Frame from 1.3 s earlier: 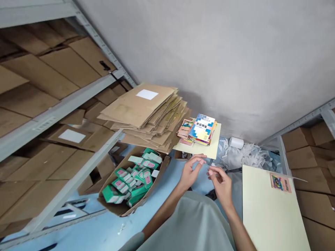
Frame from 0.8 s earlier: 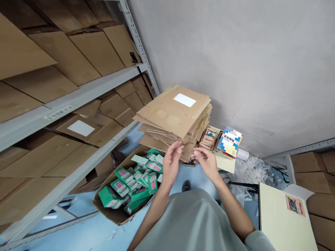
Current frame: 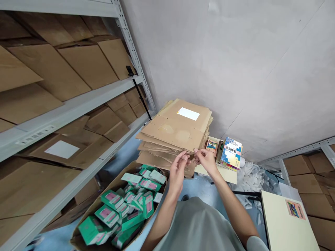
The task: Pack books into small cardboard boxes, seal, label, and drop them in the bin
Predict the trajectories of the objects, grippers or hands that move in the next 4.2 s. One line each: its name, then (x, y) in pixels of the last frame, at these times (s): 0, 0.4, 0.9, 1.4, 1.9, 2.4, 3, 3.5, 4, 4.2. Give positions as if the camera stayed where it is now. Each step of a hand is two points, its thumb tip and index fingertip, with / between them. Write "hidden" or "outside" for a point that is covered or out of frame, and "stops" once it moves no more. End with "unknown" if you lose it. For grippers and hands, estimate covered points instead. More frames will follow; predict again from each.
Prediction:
small cardboard box: (178, 125) (181, 138) (216, 142) (280, 207) outside outside outside outside outside outside
left hand: (186, 156)/(186, 151) (182, 159)/(184, 159) (208, 170)/(206, 167) (264, 191)/(258, 182) (311, 223)/(306, 214) (332, 248)/(332, 248) outside/(332, 248) outside outside outside
right hand: (194, 148)/(196, 157) (205, 166)/(208, 177) (266, 170)/(264, 170) outside outside outside outside outside outside outside

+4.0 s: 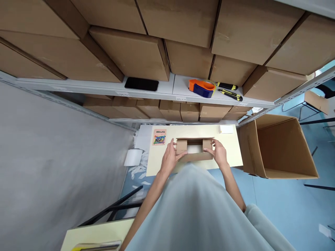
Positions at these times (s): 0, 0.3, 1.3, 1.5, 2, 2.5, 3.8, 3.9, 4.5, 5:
small cardboard box: (194, 149) (194, 151) (196, 148) (196, 149) (204, 153) (196, 151) (198, 149) (194, 147) stops
orange and blue tape dispenser: (202, 89) (202, 89) (202, 89) (202, 89) (202, 89) (202, 89) (202, 89) (202, 89) (198, 87) (205, 140)
left hand: (186, 152)/(175, 138) (186, 150)/(178, 136) (186, 146)/(185, 143) (187, 147)/(187, 143) (194, 151)/(193, 147) (187, 147)/(186, 146) (188, 140)/(190, 139) (191, 130)/(193, 129) (200, 115)/(202, 112) (206, 151)/(204, 149)
right hand: (205, 147)/(210, 139) (204, 148)/(209, 139) (209, 144)/(210, 138) (211, 146)/(212, 140) (217, 148)/(220, 141) (209, 146)/(213, 139) (212, 132)/(214, 125) (211, 119)/(214, 111) (204, 97)/(203, 91) (208, 149)/(207, 144)

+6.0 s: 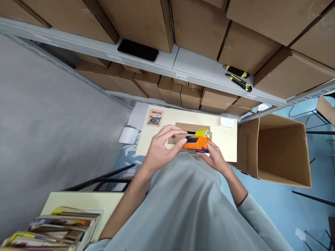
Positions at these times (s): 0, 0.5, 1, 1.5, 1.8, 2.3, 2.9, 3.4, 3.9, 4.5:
orange and blue tape dispenser: (198, 142) (197, 148) (191, 157) (189, 154) (190, 139) (193, 130) (195, 133) (200, 133) (197, 134) (200, 134)
left hand: (186, 138)/(188, 134) (184, 147)/(186, 147) (179, 152)/(178, 154) (173, 148)/(174, 151) (160, 132)/(164, 135) (158, 129)/(159, 131) (163, 130)/(164, 134) (172, 131)/(172, 134) (170, 132)/(170, 130) (175, 131)/(179, 133)
right hand: (196, 153)/(196, 147) (197, 160)/(199, 157) (193, 168)/(203, 165) (190, 161)/(199, 162) (191, 146)/(201, 147) (193, 134)/(203, 137) (196, 136)/(203, 138) (202, 137)/(208, 139) (197, 138)/(204, 140) (198, 139)/(205, 142)

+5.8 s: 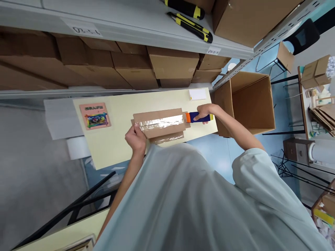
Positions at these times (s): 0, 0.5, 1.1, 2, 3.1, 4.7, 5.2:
orange and blue tape dispenser: (198, 117) (201, 119) (149, 26) outside stops
left hand: (136, 124)/(143, 129) (137, 123)/(136, 119) (159, 69)/(156, 35) (129, 126)/(112, 120) (160, 122)/(135, 113) (121, 120)/(135, 123) (128, 132)/(131, 129)
right hand: (190, 124)/(200, 122) (197, 123)/(199, 122) (160, 45)/(157, 38) (174, 95)/(179, 78) (166, 119)/(177, 106) (179, 112)/(177, 115) (182, 123)/(180, 121)

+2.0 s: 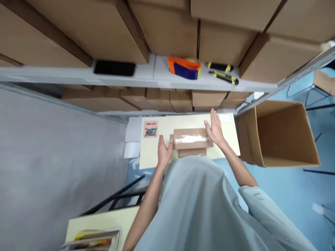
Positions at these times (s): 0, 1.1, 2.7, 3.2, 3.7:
left hand: (171, 140)/(162, 134) (191, 139)/(176, 131) (168, 135)/(174, 138) (170, 144)/(171, 142) (176, 143)/(174, 137)
right hand: (206, 121)/(210, 109) (196, 138)/(205, 128) (207, 134)/(204, 135) (208, 143)/(206, 140) (208, 139)/(206, 136)

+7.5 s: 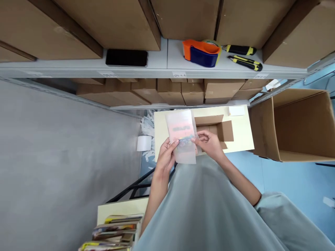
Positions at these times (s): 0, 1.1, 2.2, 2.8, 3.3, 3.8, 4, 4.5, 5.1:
small cardboard box: (212, 132) (212, 132) (212, 132) (212, 132) (206, 135) (206, 129) (207, 132) (207, 133) (205, 134)
small pink book: (182, 132) (208, 145) (203, 138) (215, 136) (215, 136) (215, 136) (215, 136) hidden hidden
translucent white wrapping sleeve: (182, 136) (207, 144) (202, 138) (215, 136) (215, 136) (215, 136) (215, 136) hidden hidden
left hand: (179, 140)/(178, 136) (203, 143)/(200, 140) (187, 144)/(186, 141) (179, 142)/(175, 138) (201, 152)/(194, 135) (195, 135)/(184, 117) (195, 136)/(193, 122) (192, 134)/(194, 134) (190, 134)/(193, 133)
right hand: (189, 138)/(193, 136) (215, 136)/(217, 136) (207, 131)/(205, 133) (237, 132)/(235, 133) (220, 151)/(218, 135) (220, 130)/(225, 113) (221, 131)/(224, 116) (222, 130)/(220, 130) (221, 130)/(218, 129)

